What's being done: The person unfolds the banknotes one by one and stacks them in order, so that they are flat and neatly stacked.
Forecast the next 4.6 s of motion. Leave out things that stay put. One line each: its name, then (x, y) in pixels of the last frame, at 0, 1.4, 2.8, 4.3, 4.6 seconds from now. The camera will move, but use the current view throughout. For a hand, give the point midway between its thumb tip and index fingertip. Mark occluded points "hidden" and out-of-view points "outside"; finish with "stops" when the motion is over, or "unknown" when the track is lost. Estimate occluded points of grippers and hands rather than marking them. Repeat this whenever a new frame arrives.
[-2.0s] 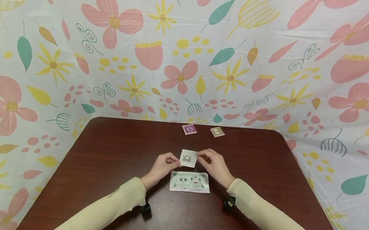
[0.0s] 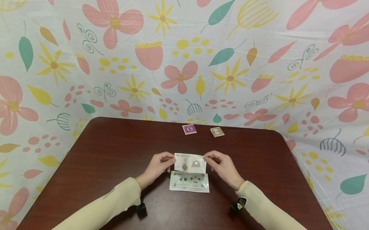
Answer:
pale olive-green banknote: (190, 163) (190, 173) (188, 180) stops
left hand: (181, 160) (180, 171) (179, 179) (183, 158) (184, 141)
right hand: (210, 158) (209, 173) (208, 180) stops

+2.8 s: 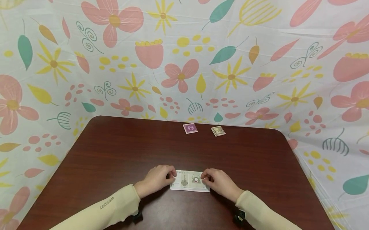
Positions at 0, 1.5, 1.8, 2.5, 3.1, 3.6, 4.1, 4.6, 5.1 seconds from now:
purple banknote: (190, 128) (190, 128) (190, 128) (190, 128) (190, 129) (188, 130) (186, 131) (183, 132) (187, 140)
left hand: (180, 178) (183, 158) (185, 140) (190, 126) (190, 128) (189, 129) (187, 130) (184, 133) (188, 142)
right hand: (209, 180) (210, 181) (210, 181) (209, 181) (209, 181) (209, 181) (209, 181) (209, 181) (206, 170)

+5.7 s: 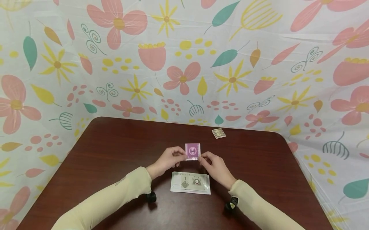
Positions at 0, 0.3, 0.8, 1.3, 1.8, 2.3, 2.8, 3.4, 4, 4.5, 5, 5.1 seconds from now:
purple banknote: (193, 151) (192, 155) (194, 163) (193, 160) (194, 161) (194, 163) (194, 163) (192, 162) (190, 163) (190, 165) (190, 174) (190, 177)
left hand: (193, 157) (193, 160) (191, 163) (191, 164) (193, 166) (190, 160) (191, 158) (185, 161) (183, 162) (182, 160) (183, 172) (183, 175)
right hand: (204, 159) (205, 160) (207, 160) (206, 156) (206, 157) (207, 158) (207, 158) (211, 156) (212, 159) (210, 165) (209, 174) (209, 176)

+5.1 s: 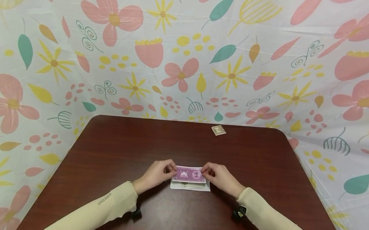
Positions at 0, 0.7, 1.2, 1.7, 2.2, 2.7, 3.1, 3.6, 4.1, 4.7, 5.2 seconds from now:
tan-brown banknote: (219, 130) (219, 130) (219, 130) (219, 130) (219, 130) (217, 130) (218, 130) (217, 131) (217, 131) (214, 135) (213, 141)
right hand: (208, 174) (208, 178) (208, 177) (219, 154) (230, 134) (229, 131) (228, 132) (228, 131) (227, 132) (227, 135) (225, 138)

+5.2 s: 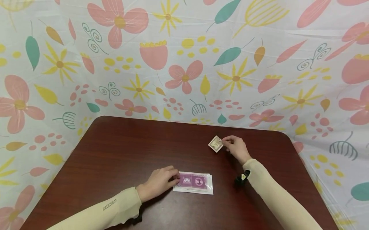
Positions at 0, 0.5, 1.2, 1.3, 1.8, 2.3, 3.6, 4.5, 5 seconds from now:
tan-brown banknote: (216, 144) (210, 153) (200, 170) (200, 172) (199, 175) (194, 164) (195, 164) (195, 173) (195, 166)
left hand: (185, 180) (185, 180) (193, 169) (195, 168) (198, 170) (192, 164) (192, 165) (194, 162) (187, 162)
right hand: (228, 141) (222, 148) (208, 161) (206, 163) (204, 164) (207, 160) (207, 162) (205, 167) (213, 164)

